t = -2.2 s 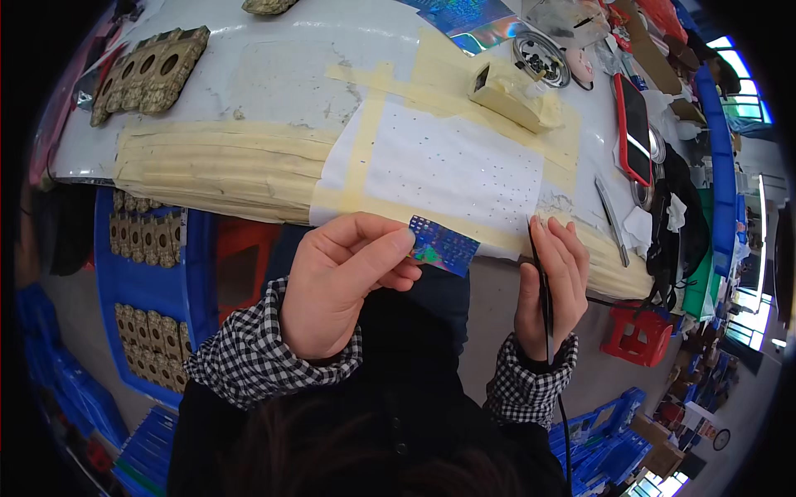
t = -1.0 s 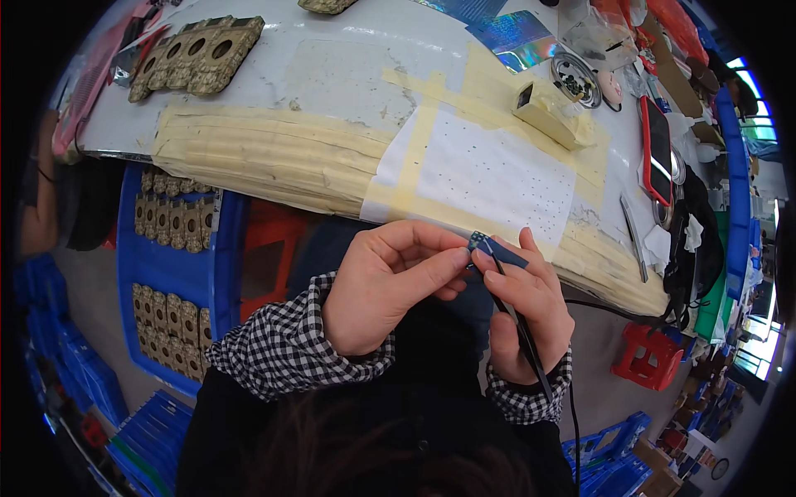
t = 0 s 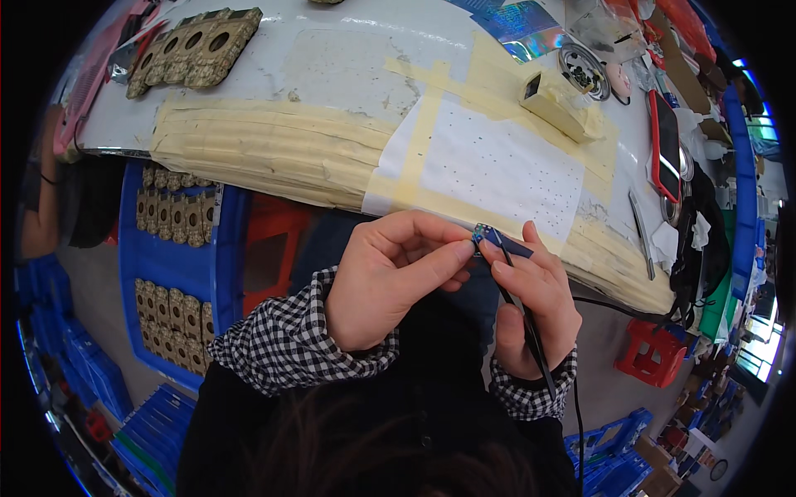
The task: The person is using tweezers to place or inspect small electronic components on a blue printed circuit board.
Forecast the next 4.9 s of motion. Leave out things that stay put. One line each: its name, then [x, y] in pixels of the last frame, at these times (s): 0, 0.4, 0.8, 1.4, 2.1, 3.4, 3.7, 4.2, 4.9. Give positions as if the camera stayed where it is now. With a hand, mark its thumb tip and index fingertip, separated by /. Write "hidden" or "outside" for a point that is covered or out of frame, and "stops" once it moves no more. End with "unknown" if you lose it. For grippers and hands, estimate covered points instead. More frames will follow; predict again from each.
black tweezers: hidden hidden hidden [529, 325] [502, 329] [496, 326] [496, 325] [551, 322] [564, 303]
left hand: [458, 248]/[467, 239] [459, 247]/[467, 236] [458, 245]/[467, 235] [460, 253]/[469, 240] [458, 247]/[464, 241] [453, 250]/[462, 240] [454, 248]/[461, 243] [444, 242]/[451, 235] unknown

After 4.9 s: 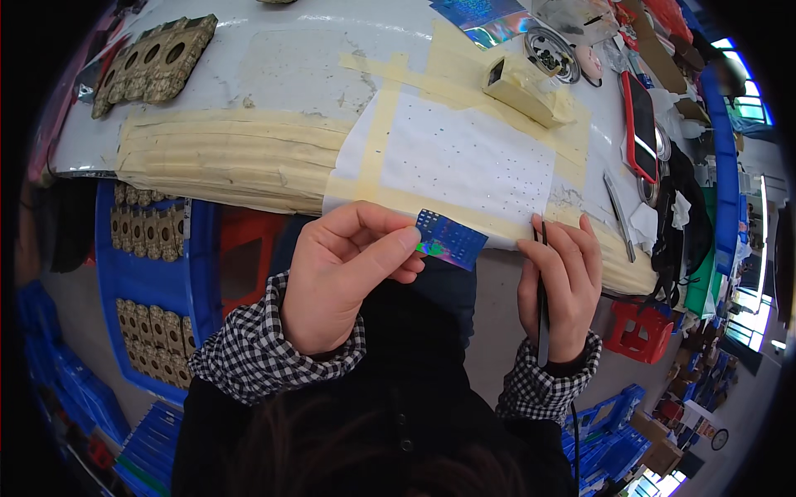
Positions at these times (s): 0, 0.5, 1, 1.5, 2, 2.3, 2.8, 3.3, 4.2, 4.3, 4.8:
black tweezers: [542, 293] [590, 317] [494, 316] [490, 317] [488, 315] [475, 320] [472, 322] [473, 322] [460, 325] stops
right hand: [534, 260]/[531, 241] [568, 291]/[566, 264] [454, 291]/[448, 269] [453, 287]/[443, 269] [451, 284]/[443, 264] [443, 285]/[439, 265] [439, 289]/[438, 266] [442, 285]/[439, 261] [415, 310]/[421, 265] stops

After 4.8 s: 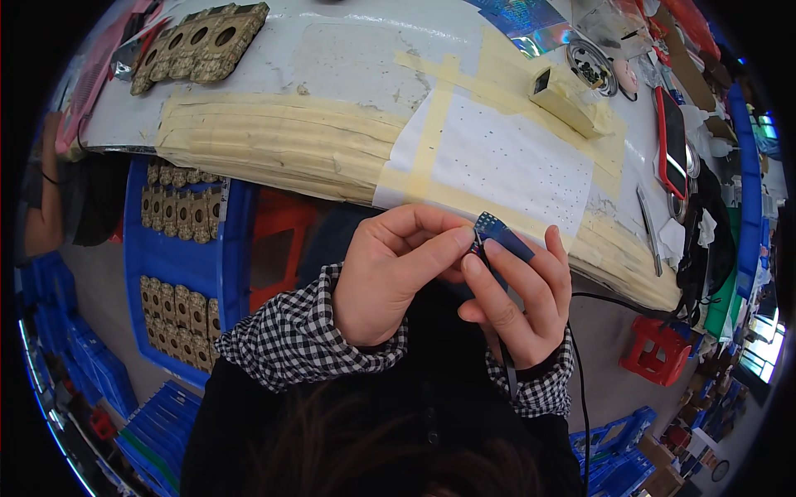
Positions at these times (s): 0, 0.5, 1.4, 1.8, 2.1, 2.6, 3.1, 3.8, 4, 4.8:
small blue holographic sheet: [502, 237] [500, 241] [487, 243] [494, 242] [502, 244] [508, 238] [511, 240] [506, 239] [504, 243] [513, 246]
black tweezers: [500, 321] [525, 326] [560, 298] [585, 330] [521, 334] [521, 316] [528, 318] [523, 320] [524, 324] [519, 328]
left hand: [457, 233]/[470, 226] [455, 230]/[464, 224] [440, 227]/[449, 223] [448, 227]/[459, 221] [458, 234]/[468, 228] [461, 235]/[476, 228] [466, 244]/[477, 237] [465, 247]/[473, 240] stops
right hand: [456, 304]/[464, 262] [482, 320]/[494, 268] [547, 266]/[548, 246] [560, 290]/[562, 278] [494, 303]/[486, 287] [492, 289]/[487, 264] [497, 292]/[495, 264] [494, 292]/[487, 266] [495, 293]/[487, 267] [485, 304]/[492, 270]

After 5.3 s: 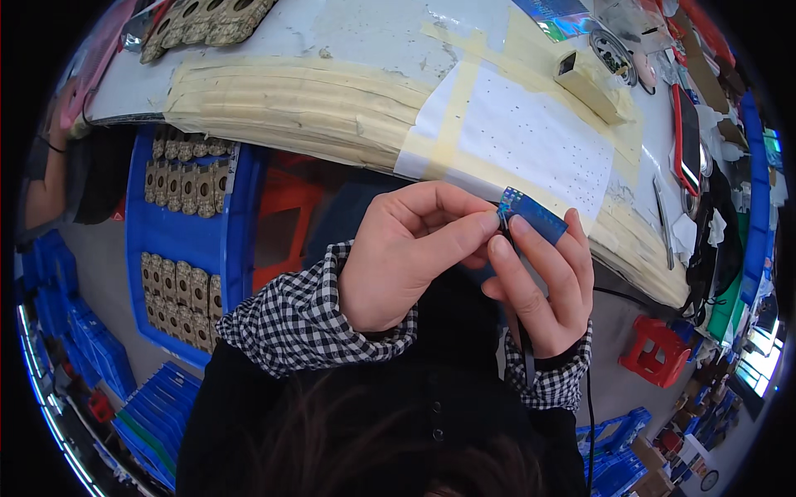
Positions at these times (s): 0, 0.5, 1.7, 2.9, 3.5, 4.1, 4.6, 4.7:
black tweezers: [520, 304] [545, 296] [615, 238] [556, 284] [554, 283] [555, 290] [542, 285] [542, 285]
left hand: [481, 220]/[493, 216] [482, 212]/[491, 209] [483, 207]/[488, 204] [487, 211]/[500, 206] stops
right hand: [484, 274]/[491, 238] [498, 287]/[505, 237] [603, 204]/[610, 193] [528, 268]/[536, 256] [522, 263]/[531, 249] [518, 276]/[528, 256] [504, 269]/[522, 240] [503, 268]/[520, 242]

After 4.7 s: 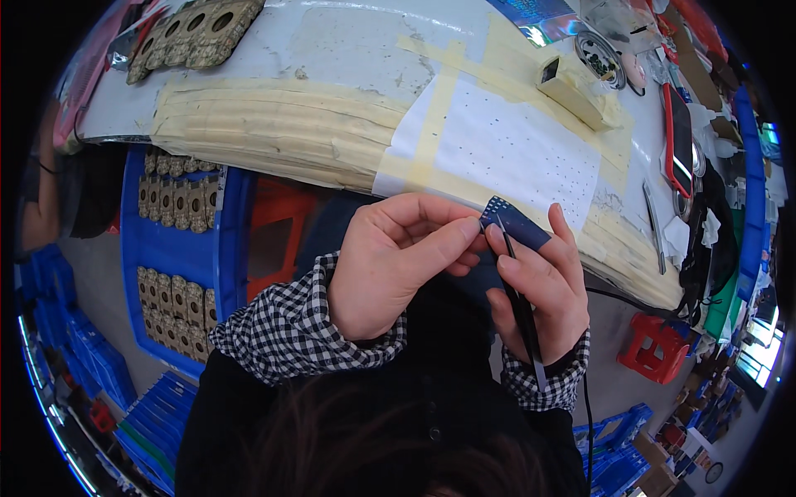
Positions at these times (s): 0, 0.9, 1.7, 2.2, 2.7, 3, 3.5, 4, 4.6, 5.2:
small blue holographic sheet: [514, 222] [511, 222] [506, 222] [496, 220] [495, 221] [511, 231] stops
black tweezers: [522, 302] [509, 310] [547, 314] [590, 293] [604, 293] [589, 330] [562, 305] [558, 300] [536, 309] [533, 311]
left hand: [463, 223]/[476, 217] [461, 225]/[475, 218] [455, 220]/[466, 214] [446, 219]/[457, 212] [444, 215]/[454, 214] [461, 223]/[472, 222] [476, 247]/[485, 240] [473, 244]/[480, 240] [470, 237]/[475, 233] [467, 237]/[473, 236]
right hand: [484, 284]/[499, 260] [471, 291]/[481, 252] [504, 308]/[521, 261] [579, 257]/[585, 230] [588, 273]/[593, 267] [566, 322]/[561, 307] [539, 297]/[522, 272] [536, 297]/[519, 272] [514, 299]/[504, 275] [506, 295]/[498, 277]

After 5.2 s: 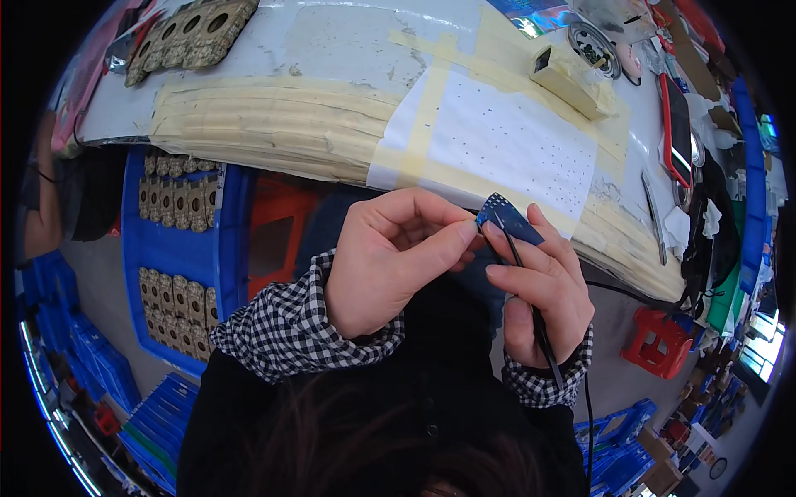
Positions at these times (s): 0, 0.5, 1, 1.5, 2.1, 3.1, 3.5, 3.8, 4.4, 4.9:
small blue holographic sheet: [510, 220] [509, 224] [510, 225] [507, 224] [506, 225] [492, 216] [493, 211] [491, 207] [500, 275] [490, 263]
black tweezers: [531, 301] [536, 304] [515, 307] [515, 306] [500, 312] [601, 235] [600, 214] [608, 222] [559, 248] [552, 243]
left hand: [463, 227]/[469, 226] [463, 228]/[468, 227] [461, 226]/[466, 228] [461, 225]/[467, 227] [459, 229]/[464, 225] [445, 220]/[452, 219] [446, 217]/[452, 216] [443, 213]/[449, 213] [470, 257]/[467, 258] [467, 248]/[468, 247]
right hand: [504, 286]/[495, 266] [511, 292]/[503, 270] [479, 295]/[492, 252] [475, 296]/[488, 251] [463, 305]/[465, 266] [579, 206]/[586, 173] [584, 185]/[581, 177] [589, 193]/[588, 188] [507, 247]/[527, 234] [503, 233]/[518, 234]

